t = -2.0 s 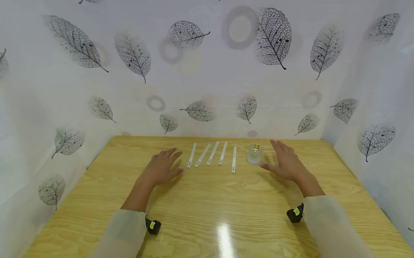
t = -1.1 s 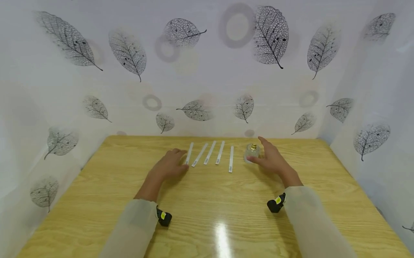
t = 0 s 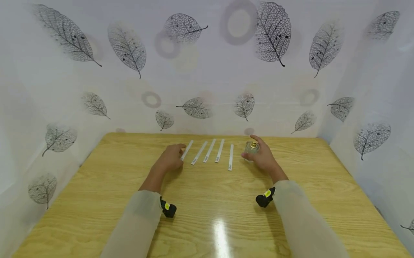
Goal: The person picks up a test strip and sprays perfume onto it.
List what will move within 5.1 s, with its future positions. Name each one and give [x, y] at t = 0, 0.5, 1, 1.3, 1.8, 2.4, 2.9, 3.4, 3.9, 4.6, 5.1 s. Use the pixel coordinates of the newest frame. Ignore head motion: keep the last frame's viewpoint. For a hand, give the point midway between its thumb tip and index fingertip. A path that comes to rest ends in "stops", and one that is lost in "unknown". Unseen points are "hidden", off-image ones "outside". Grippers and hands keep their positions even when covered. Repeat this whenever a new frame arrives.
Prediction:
glass perfume bottle with gold sprayer: [252, 150] [251, 149] [252, 142] [250, 140] [251, 139] [249, 138] [248, 133] [246, 133] [245, 137] [243, 140] [244, 141]
white paper test strip: [187, 150] [186, 150] [190, 150] [189, 150] [187, 149] [192, 144] [208, 140] [217, 140] [219, 140] [224, 142] [230, 144]
left hand: [182, 154] [182, 154] [183, 154] [183, 154] [183, 154] [188, 148] [204, 147] [214, 148] [216, 148] [221, 150] [225, 152]
right hand: [247, 144] [246, 142] [248, 135] [246, 135] [245, 135] [245, 136] [245, 130] [243, 129] [242, 133] [239, 135] [239, 137]

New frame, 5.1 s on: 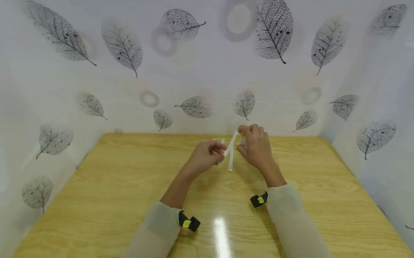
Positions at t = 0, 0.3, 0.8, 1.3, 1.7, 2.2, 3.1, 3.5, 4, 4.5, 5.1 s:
white paper test strip: [230, 145] [232, 145] [233, 145] [232, 145] [232, 145] [233, 145] [229, 144] [223, 141] [205, 139] [186, 144] [183, 151]
left hand: [225, 153] [226, 154] [227, 154] [227, 154] [228, 154] [228, 154] [226, 153] [220, 150] [203, 144] [184, 147] [179, 155]

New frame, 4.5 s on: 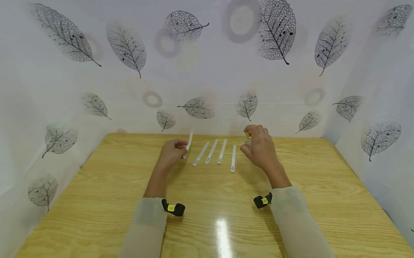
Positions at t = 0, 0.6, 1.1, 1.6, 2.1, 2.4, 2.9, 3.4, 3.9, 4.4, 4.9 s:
white paper test strip: [201, 153] [201, 153] [201, 153] [201, 153] [201, 153] [201, 153] [201, 153] [203, 153] [203, 152] [196, 147] [202, 143]
left hand: [187, 148] [182, 155] [180, 157] [180, 156] [189, 155] [195, 157] [199, 160] [197, 160] [195, 160] [193, 153] [199, 151]

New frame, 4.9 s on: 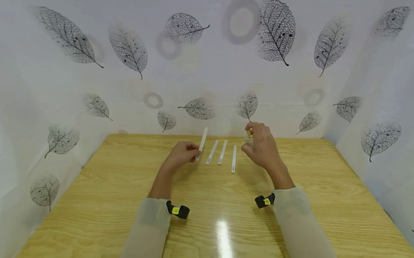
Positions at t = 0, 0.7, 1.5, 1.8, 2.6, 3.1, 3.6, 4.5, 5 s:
glass perfume bottle with gold sprayer: [250, 138] [247, 139] [237, 134] [235, 134] stops
white paper test strip: [202, 143] [214, 141] [221, 139] [221, 140] [220, 141] [220, 141] [220, 141] [220, 142] [216, 142]
left hand: [200, 151] [211, 152] [216, 153] [216, 154] [216, 154] [216, 154] stops
right hand: [246, 136] [244, 136] [233, 131] [231, 131] stops

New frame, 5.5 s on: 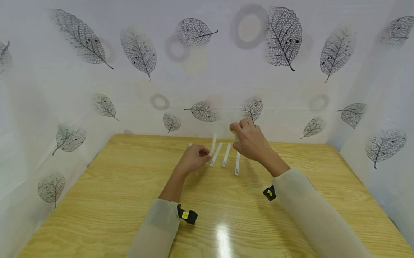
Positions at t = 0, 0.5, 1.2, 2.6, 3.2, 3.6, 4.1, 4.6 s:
glass perfume bottle with gold sprayer: [237, 137] [238, 138] [240, 139] [240, 140] [243, 140] stops
white paper test strip: [213, 146] [204, 153] [201, 154] [200, 154] [202, 145] [202, 145] hidden hidden
left hand: [210, 156] [202, 159] [199, 161] [198, 159] [210, 160] [213, 165] stops
right hand: [234, 134] [234, 136] [236, 137] [237, 138] [240, 139] stops

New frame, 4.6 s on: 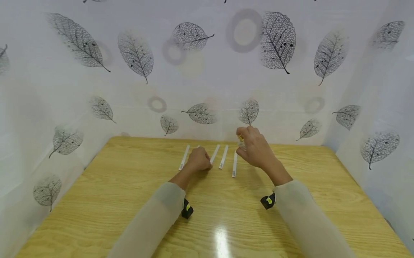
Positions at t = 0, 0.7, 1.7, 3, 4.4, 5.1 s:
glass perfume bottle with gold sprayer: [242, 143] [248, 145] [257, 147] [262, 147] [257, 150] [257, 150]
white paper test strip: [215, 154] [214, 155] [215, 154] [213, 152] [227, 155] [237, 154]
left hand: [210, 166] [211, 166] [208, 168] [206, 162] [219, 166] [229, 165]
right hand: [238, 140] [245, 143] [253, 146] [258, 145] [252, 148] [252, 149]

